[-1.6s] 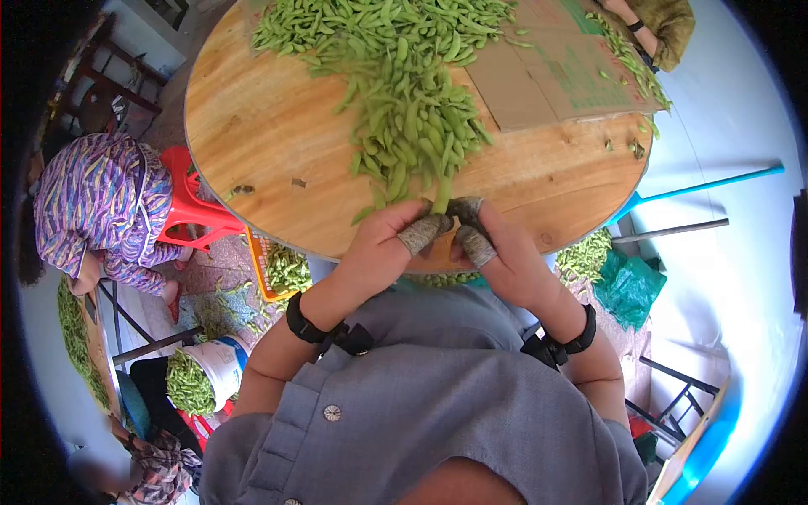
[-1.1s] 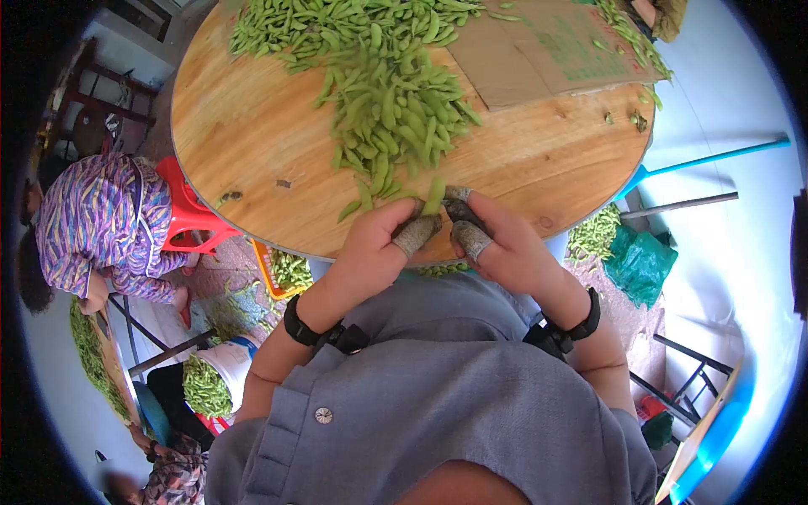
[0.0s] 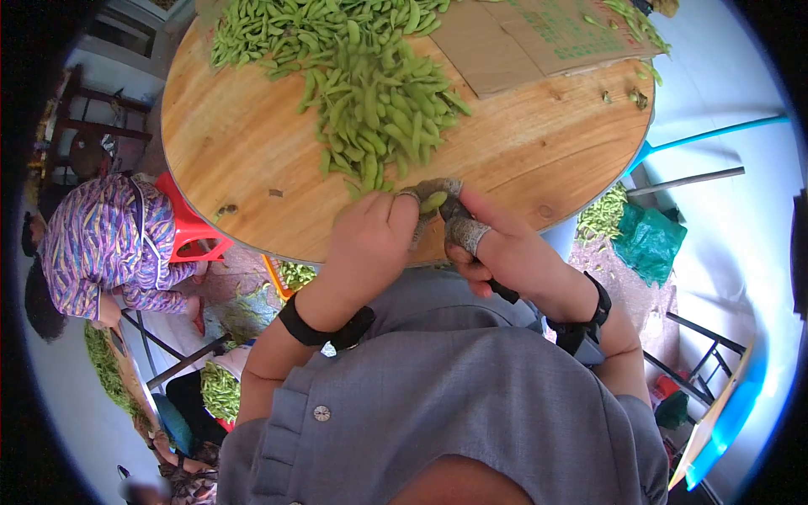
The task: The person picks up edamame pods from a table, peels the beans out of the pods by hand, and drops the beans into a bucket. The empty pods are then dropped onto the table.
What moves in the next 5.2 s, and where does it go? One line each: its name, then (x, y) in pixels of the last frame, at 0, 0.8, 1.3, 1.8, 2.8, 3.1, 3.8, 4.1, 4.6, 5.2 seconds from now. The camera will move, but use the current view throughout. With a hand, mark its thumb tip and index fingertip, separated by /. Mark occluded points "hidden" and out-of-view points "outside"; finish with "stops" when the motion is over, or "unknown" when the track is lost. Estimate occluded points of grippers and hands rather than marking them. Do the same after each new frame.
small black knife: (470, 240) (459, 221) (450, 274) (482, 220) (480, 192) (481, 201) (425, 278) (399, 197) (433, 208) (423, 215)
green edamame pod: (433, 202) (438, 233) (409, 227) (442, 218) (456, 180) (435, 179) (282, 302) hidden hidden hidden
green edamame pod: hidden hidden hidden hidden hidden hidden hidden hidden (385, 186) (394, 201)
left hand: (412, 218)/(400, 212) (417, 267)/(426, 261) (396, 245)/(404, 241) (428, 250)/(433, 253) (432, 231)/(428, 211) (413, 212)/(416, 209) (267, 310)/(265, 306) (283, 256)/(271, 247) (389, 209)/(399, 205) (394, 230)/(397, 226)
right hand: (461, 239)/(433, 205) (443, 248)/(455, 222) (454, 277)/(446, 259) (450, 225)/(443, 223) (456, 208)/(438, 192) (460, 202)/(454, 201) (439, 284)/(423, 269) (414, 207)/(406, 186) (415, 224)/(408, 197) (430, 240)/(402, 216)

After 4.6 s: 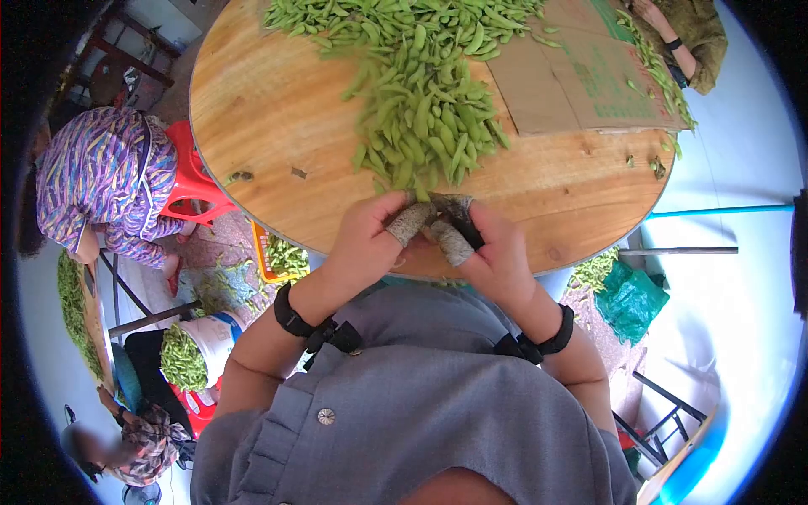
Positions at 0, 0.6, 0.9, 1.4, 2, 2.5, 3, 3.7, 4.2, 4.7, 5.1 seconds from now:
small black knife: (465, 227) (457, 232) (465, 235) (473, 244) (477, 235) (488, 243) (474, 227) (487, 227) (474, 228) (478, 243) (487, 229)
green edamame pod: (423, 194) (431, 211) (439, 218) (451, 233) (454, 217) (460, 245) (297, 248) hidden hidden hidden hidden
green edamame pod: hidden hidden hidden hidden hidden hidden hidden (443, 183) (448, 210) (452, 230) (454, 235)
left hand: (422, 218)/(431, 217) (423, 240)/(425, 236) (423, 245)/(425, 234) (435, 250)/(437, 255) (433, 235)/(435, 228) (424, 268)/(438, 251) (295, 269)/(293, 243) (436, 216)/(447, 207) (438, 233)/(443, 232) (432, 227)/(448, 232) (428, 227)/(450, 239)
right hand: (444, 239)/(442, 211) (458, 258)/(436, 228) (467, 251)/(444, 221) (479, 253)/(457, 233) (475, 252)/(456, 222) (465, 261)/(469, 242) (464, 237)/(471, 225) (466, 231)/(470, 204) (476, 243)/(454, 208) (469, 250)/(444, 219) (470, 245)/(456, 226)

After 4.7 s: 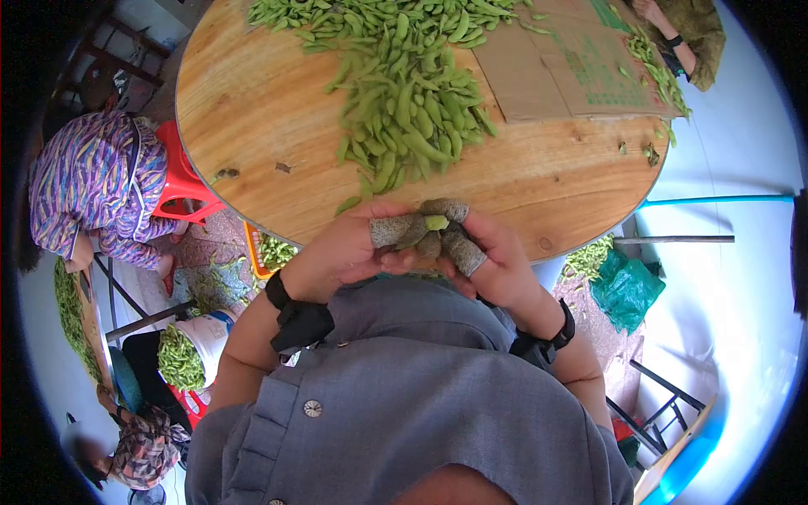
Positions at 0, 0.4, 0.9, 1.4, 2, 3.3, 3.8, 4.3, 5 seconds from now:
small black knife: (462, 235) (471, 221) (444, 252) (436, 143) (464, 208) (467, 224) (455, 227) (431, 248) (475, 226)
green edamame pod: (436, 222) (437, 228) (421, 252) hidden hidden hidden hidden hidden hidden
green edamame pod: hidden hidden hidden hidden (436, 180) (439, 202) (436, 232) (375, 192) (438, 219)
left hand: (415, 219)/(432, 224) (410, 220)/(434, 232) (415, 257)/(414, 252) (255, 263)/(247, 243) (423, 210)/(431, 208) (413, 223)/(422, 222) (413, 267)/(413, 257) (356, 216)/(366, 207) (408, 236)/(417, 242)
right hand: (452, 243)/(427, 211) (453, 238)/(439, 218) (442, 269)/(442, 245) (430, 161)/(446, 149) (466, 220)/(446, 203) (464, 238)/(448, 211) (435, 254)/(454, 224) (436, 253)/(434, 233) (442, 220)/(438, 221)

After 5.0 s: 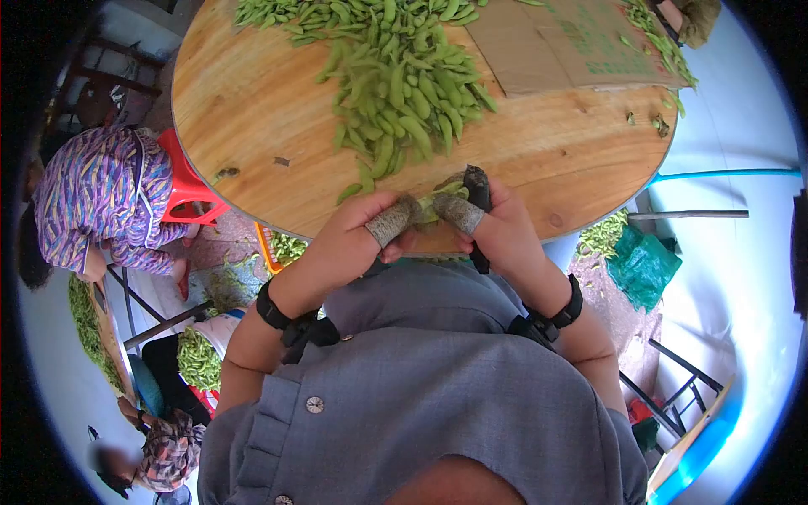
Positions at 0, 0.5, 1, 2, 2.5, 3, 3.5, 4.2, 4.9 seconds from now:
small black knife: (478, 205) (469, 218) (427, 271) (452, 206) (458, 221) (460, 215) (438, 214) (419, 126) (466, 192)
green edamame pod: (439, 199) (435, 232) (330, 256) hidden hidden hidden hidden hidden hidden
green edamame pod: hidden hidden hidden (425, 188) (427, 217) (434, 228) (408, 237) (269, 261) hidden
left hand: (409, 220)/(419, 225) (428, 251)/(429, 237) (307, 260)/(309, 255) (416, 207)/(423, 208) (414, 219)/(423, 236) (411, 221)/(427, 247) (389, 225)/(398, 254) (269, 267)/(260, 270) (399, 189)/(419, 190)
right hand: (443, 200)/(440, 202) (442, 242)/(449, 212) (427, 278)/(428, 261) (452, 230)/(438, 196) (450, 241)/(422, 219) (437, 241)/(435, 227) (416, 251)/(415, 225) (420, 142)/(430, 126) (435, 178)/(428, 171)

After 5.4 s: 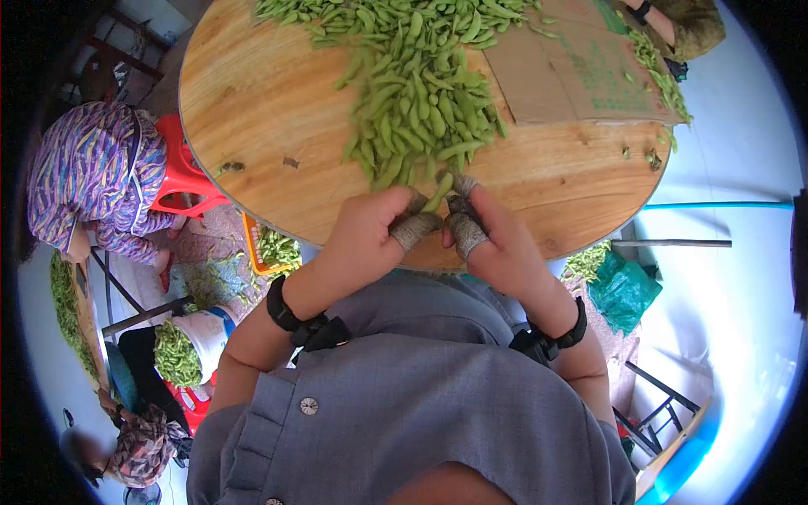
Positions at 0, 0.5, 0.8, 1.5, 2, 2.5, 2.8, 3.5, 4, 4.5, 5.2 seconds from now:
small black knife: (462, 208) (468, 226) (465, 212) (467, 224) (460, 242) (478, 199) (484, 176) (465, 219) (469, 236) (476, 224) (467, 230)
green edamame pod: (438, 193) (447, 210) (446, 191) (446, 226) (436, 249) hidden hidden hidden hidden hidden hidden
green edamame pod: hidden (460, 149) (460, 149) (460, 149) (460, 149) (460, 149) (452, 163) (438, 200) (442, 222) (449, 201) (444, 239)
left hand: (430, 222)/(425, 215) (437, 239)/(437, 225) (422, 213)/(422, 199) (404, 257)/(422, 239) (393, 266)/(414, 252) (274, 258)/(275, 234) (409, 230)/(417, 217) (436, 230)/(439, 223) (434, 246)/(433, 237) (440, 230)/(435, 218) (433, 263)/(438, 245)
right hand: (463, 229)/(447, 201) (476, 233)/(445, 211) (472, 238)/(444, 204) (440, 252)/(462, 214) (456, 255)/(459, 227) (474, 207)/(470, 185) (467, 186)/(476, 170) (470, 243)/(448, 222) (471, 246)/(442, 219) (478, 228)/(451, 203) (456, 245)/(463, 222)

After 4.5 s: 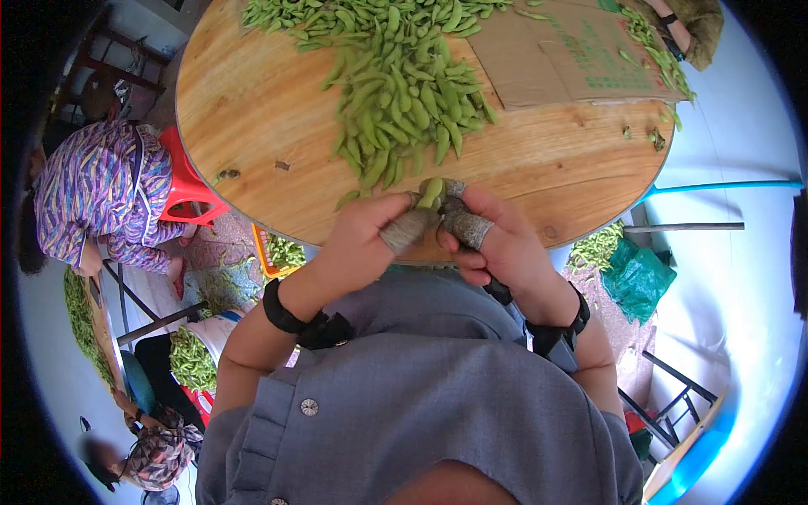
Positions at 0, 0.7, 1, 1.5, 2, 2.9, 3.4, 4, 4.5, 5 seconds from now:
small black knife: (460, 215) (454, 222) (451, 266) (471, 215) (465, 230) (438, 172) (440, 189) (463, 220) (472, 205) (466, 201)
green edamame pod: (431, 193) (431, 232) (412, 210) (426, 233) (427, 231) hidden hidden hidden hidden hidden
green edamame pod: hidden hidden hidden hidden hidden hidden hidden (425, 209) (404, 161) (436, 179)
left hand: (423, 223)/(418, 211) (419, 257)/(425, 239) (398, 230)/(401, 231) (412, 238)/(419, 254) (412, 237)/(406, 244) (266, 246)/(263, 227) (349, 197)/(346, 171) (398, 208)/(409, 191) (400, 188)/(414, 186) (425, 212)/(434, 212)
right hand: (461, 219)/(432, 194) (444, 238)/(450, 213) (444, 272)/(442, 249) (439, 236)/(433, 230) (441, 237)/(443, 222) (439, 183)/(444, 164) (441, 209)/(445, 181) (438, 226)/(451, 213) (463, 217)/(457, 186) (470, 229)/(439, 199)

